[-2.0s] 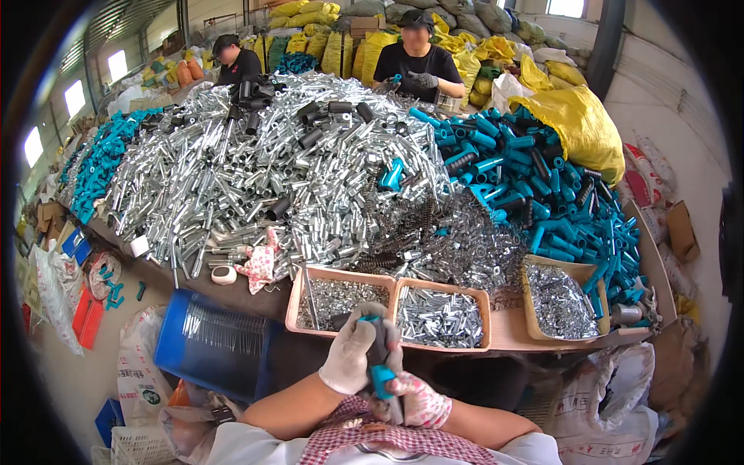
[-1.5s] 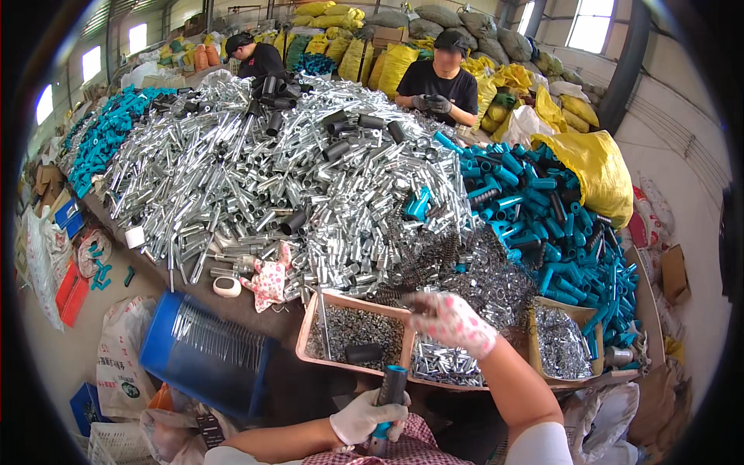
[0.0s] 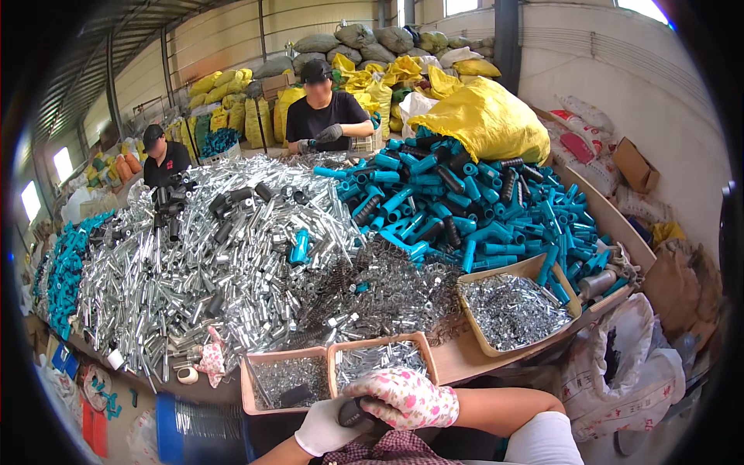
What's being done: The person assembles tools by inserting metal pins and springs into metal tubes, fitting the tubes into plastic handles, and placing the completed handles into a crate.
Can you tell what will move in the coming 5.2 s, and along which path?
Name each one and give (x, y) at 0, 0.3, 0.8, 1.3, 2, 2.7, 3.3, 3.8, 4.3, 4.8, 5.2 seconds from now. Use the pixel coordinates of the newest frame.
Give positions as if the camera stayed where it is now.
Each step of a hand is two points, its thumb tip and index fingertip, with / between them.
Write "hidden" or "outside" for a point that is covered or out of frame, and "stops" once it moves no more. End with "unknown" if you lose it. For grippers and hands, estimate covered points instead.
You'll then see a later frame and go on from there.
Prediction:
teal tool barrel with metal tube: (352, 415) (360, 400) (348, 384) (351, 387) (346, 428) (342, 439) (342, 445) (296, 397) (319, 410) hidden hidden
black plastic sleeve: (351, 413) (358, 400) (344, 392) (348, 393) (354, 426) (358, 437) (362, 442) (343, 415) (343, 414) (343, 423) (353, 430)
teal pistol-grip handle: hidden hidden hidden (454, 220) (407, 392) (403, 435) (405, 437) (400, 443) (401, 424) (395, 411) (389, 424)
left hand: (374, 426)/(364, 403) (379, 416)/(369, 399) (370, 401)/(358, 398) (370, 404)/(356, 398) (352, 431)/(343, 420) (349, 445)/(338, 429) (356, 458)/(349, 446) (324, 396)/(322, 393) (332, 415)/(331, 401) (336, 426)/(329, 416) (349, 436)/(339, 426)
right hand: (364, 408)/(348, 392) (382, 399)/(358, 375) (424, 242)/(413, 232) (458, 221)/(451, 213) (418, 414)/(394, 388) (409, 443)/(378, 423) (411, 443)/(380, 432) (393, 418)/(361, 428) (456, 412)/(424, 374) (414, 389)/(396, 355) (396, 438)/(372, 395)

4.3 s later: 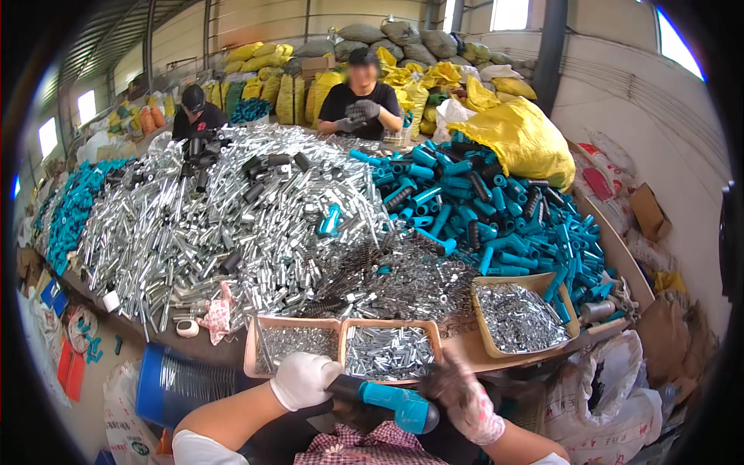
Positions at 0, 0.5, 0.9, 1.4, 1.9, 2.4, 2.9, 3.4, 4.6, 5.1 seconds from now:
teal tool barrel with metal tube: (323, 381) hidden hidden hidden hidden hidden hidden (256, 345) hidden hidden
black plastic sleeve: (346, 388) (345, 397) (351, 407) (359, 424) (354, 407) (322, 374) (344, 415) (282, 382) hidden hidden
teal pistol-grip handle: (402, 406) (403, 389) (396, 402) (397, 413) (401, 394) (366, 357) (386, 411) (314, 424) hidden hidden
left hand: (335, 388)/(337, 373) (337, 400)/(332, 388) (347, 413)/(338, 401) (348, 425)/(346, 415) (351, 413)/(340, 405) (330, 386)/(325, 375) (333, 424)/(328, 414) (230, 321)/(252, 312) (309, 410)/(322, 405) (325, 412)/(336, 407)
right hand: (466, 395)/(437, 357) (430, 367)/(417, 332) (410, 412)/(398, 364) (405, 398)/(377, 363) (412, 350)/(389, 326) (403, 393)/(380, 351) (383, 426)/(370, 396) (320, 447)/(305, 382) (292, 266)/(304, 254) (295, 242)/(298, 242)

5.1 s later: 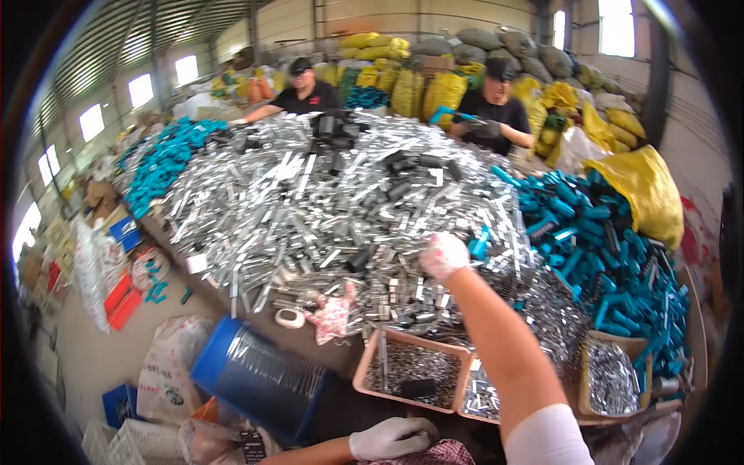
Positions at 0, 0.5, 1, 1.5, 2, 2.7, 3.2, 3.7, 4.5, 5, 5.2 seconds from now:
teal tool barrel with metal tube: hidden (441, 448) outside (453, 462) (452, 456) (449, 459) (452, 461) (447, 460) (447, 449) (398, 419) (431, 412)
short metal nozzle tube: hidden (466, 446) (476, 464) (478, 460) (476, 457) (474, 460) (474, 460) (464, 459) (469, 441) (357, 398) hidden
left hand: (427, 441)/(435, 437) (455, 458)/(461, 441) outside/(471, 463) outside/(468, 458) outside/(463, 454) outside/(461, 457) outside/(461, 459) outside/(458, 458) (457, 459)/(455, 444) (376, 392)/(381, 398) (414, 393)/(417, 397)
right hand: (428, 254)/(429, 255) (470, 456)/(454, 441) outside/(488, 461) outside/(480, 450) outside/(466, 439) outside/(472, 441) outside/(467, 451) (473, 464)/(477, 453) (465, 453)/(468, 445) outside/(453, 429) (479, 458)/(472, 428)

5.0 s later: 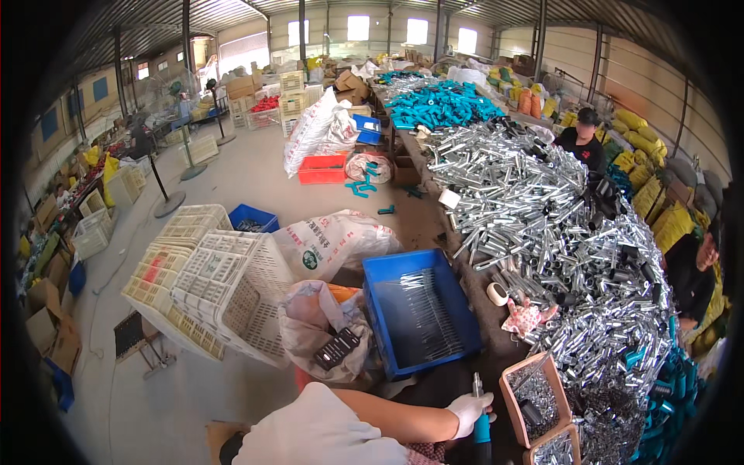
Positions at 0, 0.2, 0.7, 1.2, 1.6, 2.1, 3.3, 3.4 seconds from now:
teal tool barrel with metal tube: (481, 425) (485, 447) hidden hidden hidden hidden hidden hidden
left hand: (494, 394)/(489, 401) (495, 423)/(491, 429) outside outside outside outside outside (451, 459)/(443, 459)
right hand: outside/(511, 462) outside outside outside outside outside/(462, 461) outside outside

